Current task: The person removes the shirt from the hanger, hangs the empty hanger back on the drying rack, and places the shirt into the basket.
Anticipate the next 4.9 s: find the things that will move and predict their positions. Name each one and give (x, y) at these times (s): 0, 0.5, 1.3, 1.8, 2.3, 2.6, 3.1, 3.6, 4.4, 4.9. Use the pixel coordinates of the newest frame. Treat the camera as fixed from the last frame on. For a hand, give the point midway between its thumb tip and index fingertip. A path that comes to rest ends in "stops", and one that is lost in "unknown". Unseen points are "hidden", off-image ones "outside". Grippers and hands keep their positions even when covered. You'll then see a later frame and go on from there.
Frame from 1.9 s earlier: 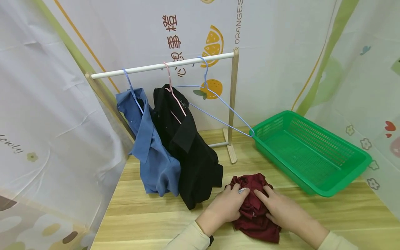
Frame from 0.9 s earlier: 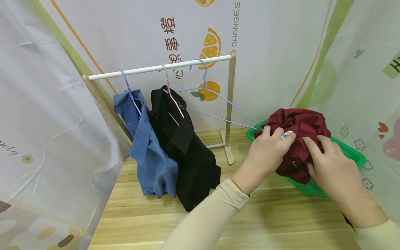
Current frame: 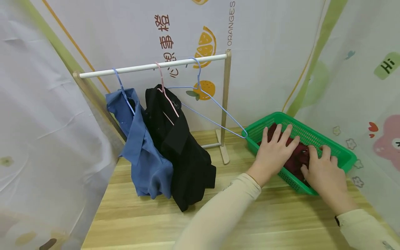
maroon shirt: (296, 154) (287, 157) stops
left hand: (289, 145) (290, 149) (243, 178) (217, 190) (189, 188) (178, 187) (162, 173) (122, 120) (96, 73) (99, 73)
right hand: (305, 157) (293, 153) (268, 158) (254, 166) (247, 163) (239, 160) (216, 148) (193, 147) (184, 144) (187, 148)

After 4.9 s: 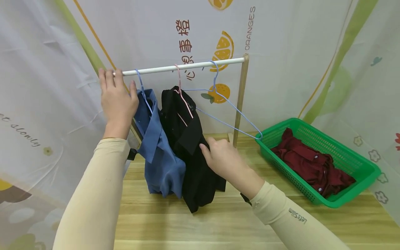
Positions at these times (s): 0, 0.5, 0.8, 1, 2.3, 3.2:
black shirt: (192, 152) (191, 152) (192, 152) (191, 150) (216, 163) (248, 168)
pink hanger: (182, 99) (182, 99) (181, 99) (178, 97) (199, 115) (248, 118)
left hand: (122, 74) (118, 74) (117, 76) (117, 78) (118, 78) (186, 134)
right hand: (202, 149) (200, 144) (199, 141) (199, 141) (276, 162) (342, 141)

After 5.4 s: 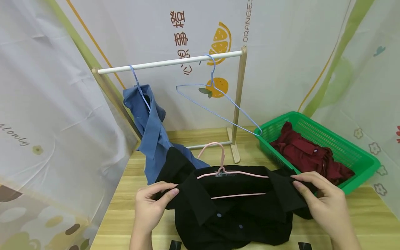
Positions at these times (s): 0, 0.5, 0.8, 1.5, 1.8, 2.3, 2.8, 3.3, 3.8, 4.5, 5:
black shirt: (234, 210) (233, 209) (233, 209) (232, 207) (233, 207) (234, 205) (231, 206) (233, 203) (234, 201) (232, 203) (233, 205)
pink hanger: (222, 176) (219, 175) (218, 174) (221, 172) (223, 172) (226, 171) (221, 176) (227, 168) (233, 169) stops
left hand: (174, 190) (174, 190) (174, 190) (174, 189) (176, 189) (179, 189) (172, 189) (177, 182) (182, 181) (185, 182) (182, 184)
right hand: (290, 181) (288, 181) (286, 179) (278, 177) (274, 176) (271, 174) (268, 180) (273, 172) (265, 172) (256, 173) (262, 174)

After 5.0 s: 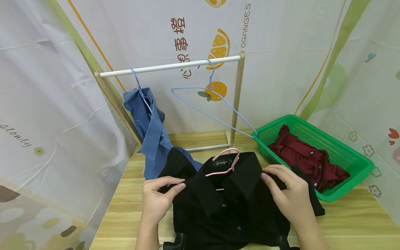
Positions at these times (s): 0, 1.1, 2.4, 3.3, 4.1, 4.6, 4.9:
pink hanger: (231, 172) (235, 176) (263, 173) (269, 175) (264, 177) (243, 184) (237, 186)
left hand: (181, 185) (185, 186) (173, 179) (157, 179) (142, 176) (188, 186) (204, 191)
right hand: (260, 174) (260, 177) (282, 174) (282, 180) (276, 179) (257, 188) (253, 187)

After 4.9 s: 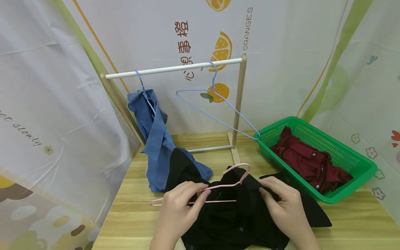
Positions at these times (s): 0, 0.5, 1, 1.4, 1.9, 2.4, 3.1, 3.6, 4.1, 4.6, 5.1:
pink hanger: (239, 186) (236, 185) (226, 183) (213, 182) (189, 180) (181, 183) (184, 179) (199, 169) (233, 115) (228, 93) (208, 81)
left hand: (206, 191) (207, 190) (198, 188) (184, 188) (158, 187) (148, 187) (153, 184) (158, 167) (154, 104) (111, 76) (110, 79)
right hand: (255, 187) (244, 185) (247, 185) (253, 183) (265, 179) (264, 180) (266, 186) (287, 206) (313, 183) (299, 160) (268, 137)

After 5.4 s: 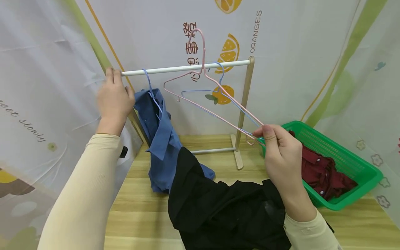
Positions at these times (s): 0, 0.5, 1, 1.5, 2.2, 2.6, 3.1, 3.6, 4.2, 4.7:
black shirt: (230, 213) (230, 213) (230, 213) (230, 213) (230, 213) (230, 213) (230, 213) (230, 213) (233, 212) (241, 215)
pink hanger: (202, 80) (193, 85) (189, 95) (185, 100) (181, 98) stops
left hand: (117, 78) (117, 78) (118, 79) (117, 79) (117, 79) (118, 78) (134, 98) (182, 157) (185, 165) (216, 193)
right hand: (257, 130) (238, 124) (228, 128) (220, 134) (216, 137) (222, 147) (249, 181) (254, 186) (259, 190) (262, 193)

